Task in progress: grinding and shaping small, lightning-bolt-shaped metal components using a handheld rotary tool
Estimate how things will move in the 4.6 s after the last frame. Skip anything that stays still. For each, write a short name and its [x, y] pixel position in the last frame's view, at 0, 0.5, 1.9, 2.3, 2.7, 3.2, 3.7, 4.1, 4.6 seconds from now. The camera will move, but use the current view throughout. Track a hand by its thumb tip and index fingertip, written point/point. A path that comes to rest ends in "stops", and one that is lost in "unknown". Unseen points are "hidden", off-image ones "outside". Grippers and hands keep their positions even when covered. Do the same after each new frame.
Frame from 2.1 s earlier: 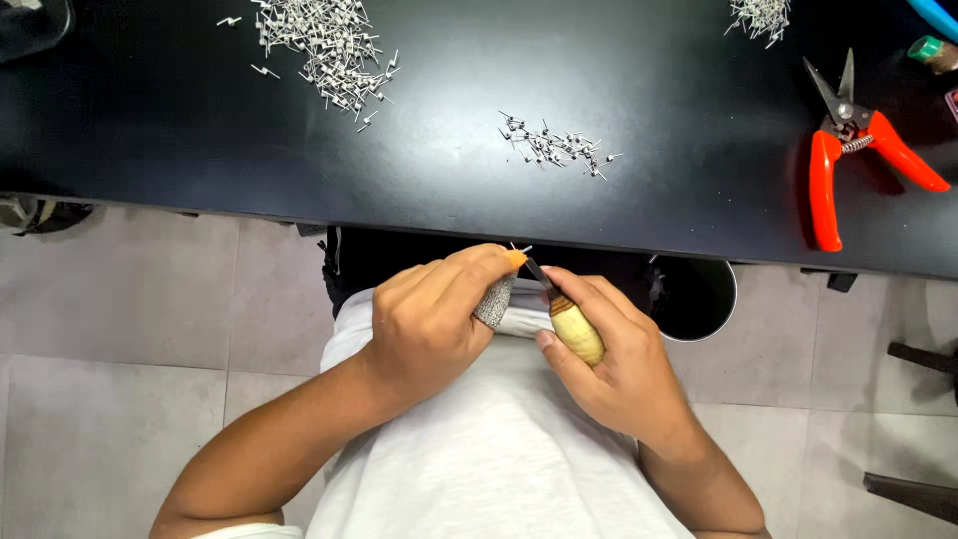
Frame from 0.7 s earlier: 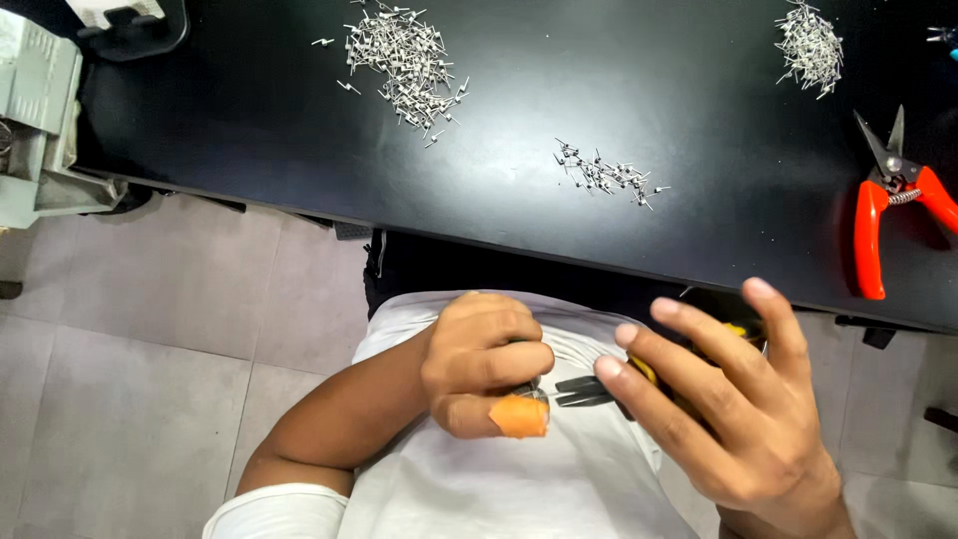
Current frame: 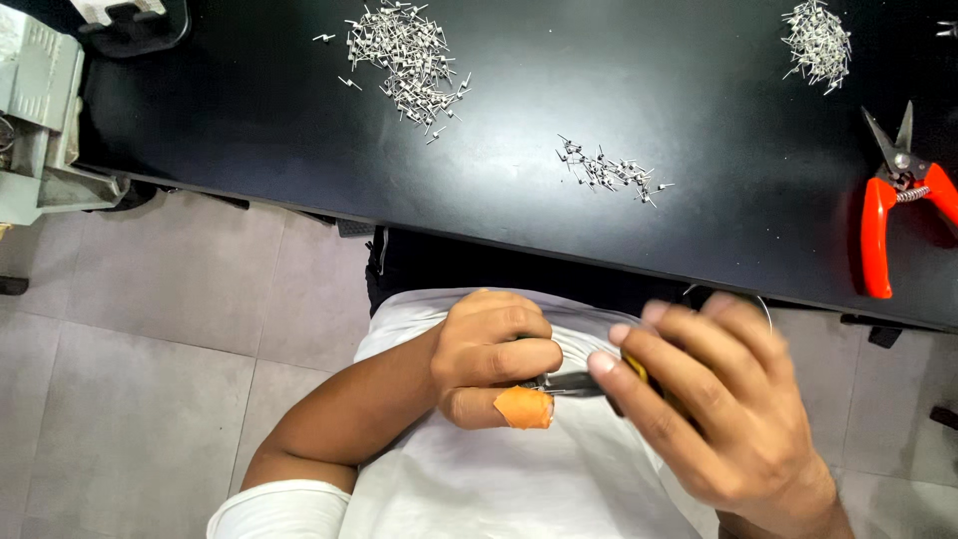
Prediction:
wooden-handled scraping knife: hidden [807, 178] [616, 320] [600, 326] [601, 322] [600, 327] [600, 326] [606, 325] [600, 332]
small lightning-bolt metal piece: hidden hidden [572, 250] [573, 257] [580, 247] [575, 260] [573, 265] [565, 253] [550, 271]
left hand: [548, 394]/[537, 385] [445, 129]/[441, 96] [560, 277]/[576, 246] [553, 284]/[577, 251] [542, 264]/[566, 247] [561, 274]/[574, 260] [529, 290]/[569, 261] [520, 277]/[558, 257] [543, 287]/[542, 251]
right hand: [616, 378]/[602, 359] [726, 207]/[804, 135] [587, 338]/[606, 269] [576, 339]/[586, 279] [581, 340]/[593, 280] [581, 341]/[591, 283] [577, 342]/[585, 281] [582, 342]/[589, 281] [579, 348]/[582, 290]

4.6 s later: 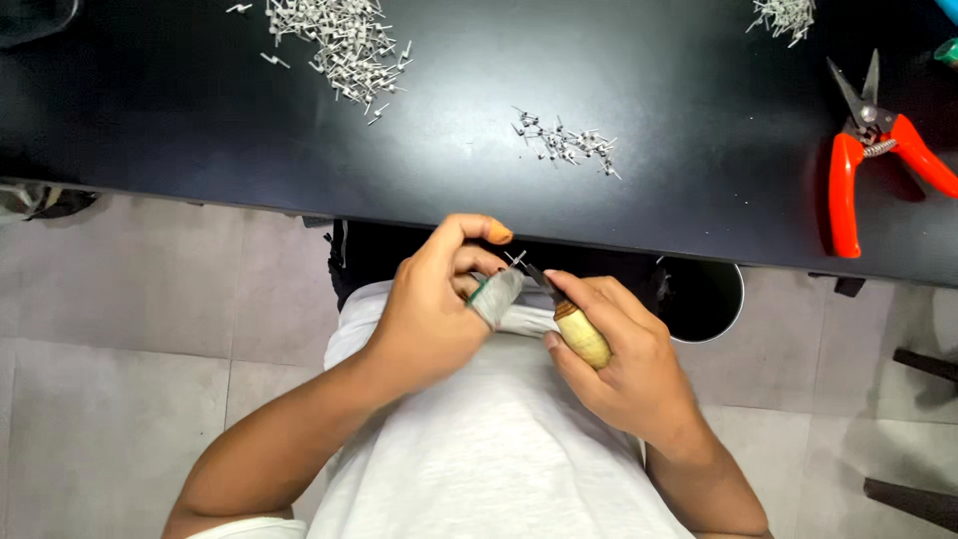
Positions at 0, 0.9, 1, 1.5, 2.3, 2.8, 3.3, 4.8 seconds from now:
wooden-handled scraping knife: [572, 319] hidden hidden hidden [730, 163] [653, 138] [737, 198] [575, 306]
yellow-handled pliers: hidden [610, 342] [611, 362] [596, 380] hidden hidden [714, 174] hidden
small lightning-bolt metal piece: [516, 259] [512, 325] [511, 334] [507, 392] hidden hidden hidden hidden
left hand: [510, 277]/[507, 239] [495, 376]/[499, 360] [496, 394]/[487, 386] [503, 396]/[495, 399] [369, 112]/[351, 72] [414, 113]/[402, 62] [561, 274]/[597, 263] [480, 263]/[533, 226]
right hand: [552, 337]/[551, 277] [613, 366]/[592, 329] [607, 377]/[593, 357] [589, 385]/[571, 368] [658, 197]/[721, 115] [622, 158]/[633, 131] [636, 237]/[678, 177] [554, 324]/[561, 260]

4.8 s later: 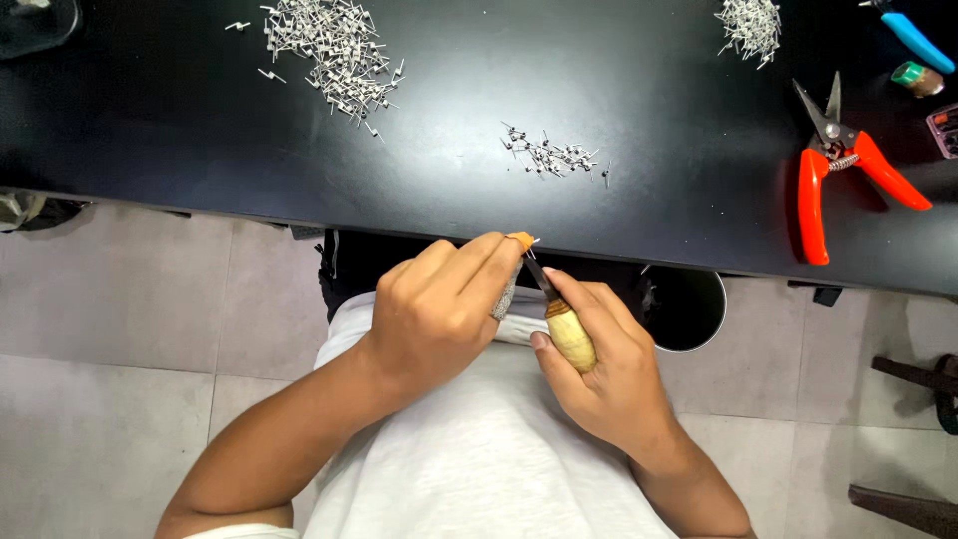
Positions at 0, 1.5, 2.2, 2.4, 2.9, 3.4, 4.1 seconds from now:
small lightning-bolt metal piece: [533, 244] [530, 260] [524, 253] [525, 254] [529, 250] [520, 269] [503, 395]
left hand: [469, 275]/[519, 240] [479, 293]/[525, 255] [484, 286]/[522, 251] [494, 284]/[524, 250] [460, 303]/[522, 259] [511, 269]/[516, 273] [498, 390]/[478, 389]
right hand: [541, 334]/[547, 272] [538, 339]/[541, 279] [556, 336]/[558, 271] [554, 336]/[558, 272] [550, 337]/[554, 273] [551, 341]/[546, 283] [590, 378]/[567, 370]

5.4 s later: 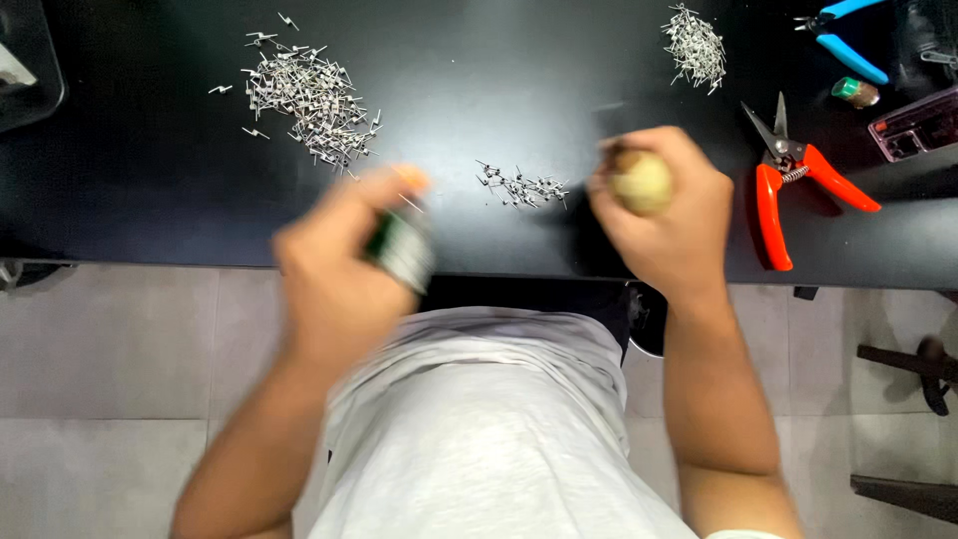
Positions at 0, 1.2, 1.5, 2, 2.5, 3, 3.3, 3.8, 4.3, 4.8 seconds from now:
wooden-handled scraping knife: [633, 168] [551, 338] [549, 340] [550, 336] [548, 339] [549, 339] [547, 337] [551, 338] [545, 348] [553, 359]
small lightning-bolt metal piece: hidden [512, 277] [513, 276] [514, 266] [507, 281] [500, 273] [506, 283] [499, 282] [495, 298] [500, 306]
left hand: [408, 223]/[420, 183] [502, 300]/[516, 274] [488, 292]/[507, 272] [499, 273]/[497, 272] [494, 301]/[510, 279] [468, 310]/[498, 275] [481, 305]/[503, 281] [477, 293]/[502, 293] [485, 303]/[494, 294] [481, 312]/[481, 296]
right hand: [595, 184]/[613, 158] [526, 355]/[529, 296] [529, 353]/[531, 297] [529, 352]/[534, 293] [526, 351]/[528, 295] [529, 358]/[527, 299] [526, 359]/[524, 297] [530, 358]/[527, 297] [528, 362]/[519, 308] [556, 339]/[535, 303]

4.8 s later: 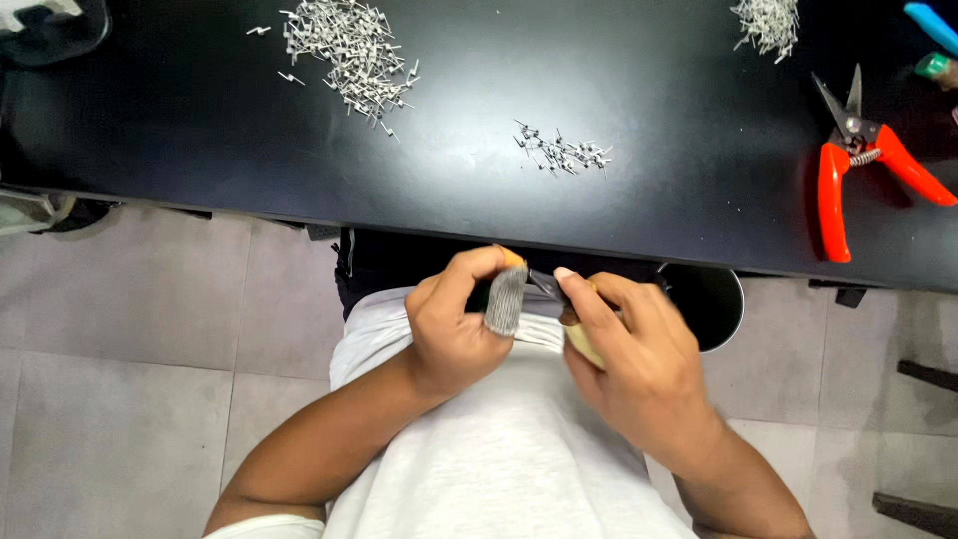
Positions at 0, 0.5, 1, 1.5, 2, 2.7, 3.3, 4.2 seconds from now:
wooden-handled scraping knife: [579, 335] hidden hidden hidden [714, 162] [649, 108] [685, 270] [577, 314]
yellow-handled pliers: [576, 292] [593, 371] [588, 371] [580, 376] hidden hidden [661, 252] hidden
small lightning-bolt metal piece: [528, 275] [519, 390] hidden hidden hidden hidden hidden hidden
left hand: [508, 280]/[510, 263] [506, 392]/[493, 394] [497, 389]/[493, 390] [495, 389]/[491, 386] [383, 118]/[359, 95] [487, 219]/[490, 176] [556, 276]/[593, 277] [531, 276]/[549, 240]
right hand: [584, 315]/[566, 275] [592, 375]/[568, 364] [585, 376]/[568, 359] [581, 378]/[564, 365] [643, 195]/[711, 115] [618, 141]/[627, 108] [599, 284]/[635, 249] [556, 329]/[562, 267]

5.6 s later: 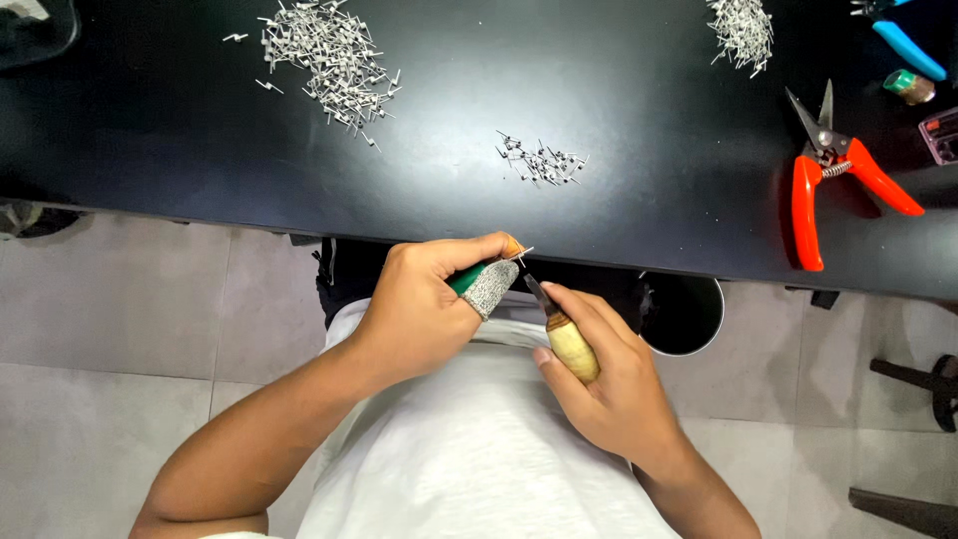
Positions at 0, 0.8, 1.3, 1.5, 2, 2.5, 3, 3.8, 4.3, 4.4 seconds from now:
wooden-handled scraping knife: [563, 331] [570, 326] [565, 332] [563, 336] [584, 359] hidden hidden [543, 116] [699, 211] [685, 235]
yellow-handled pliers: hidden hidden hidden hidden [575, 313] [583, 386] hidden hidden [672, 188] [657, 215]
small lightning-bolt metal piece: [522, 255] [528, 257] [512, 275] [515, 281] [508, 331] [498, 410] hidden hidden hidden hidden
left hand: [475, 290]/[525, 262] [483, 288]/[515, 262] [508, 287]/[507, 266] [509, 282]/[513, 286] [492, 322]/[495, 303] [488, 412]/[474, 420] [434, 300]/[410, 332] [397, 167]/[384, 122] [547, 258]/[579, 258] [546, 259]/[579, 260]
right hand: [543, 350]/[546, 286] [551, 346]/[551, 283] [549, 348]/[546, 292] [549, 350]/[543, 294] [583, 338]/[564, 299] [584, 390]/[561, 380] [609, 328]/[600, 304] [543, 150]/[533, 115] [612, 229]/[642, 189] [597, 247]/[629, 211]

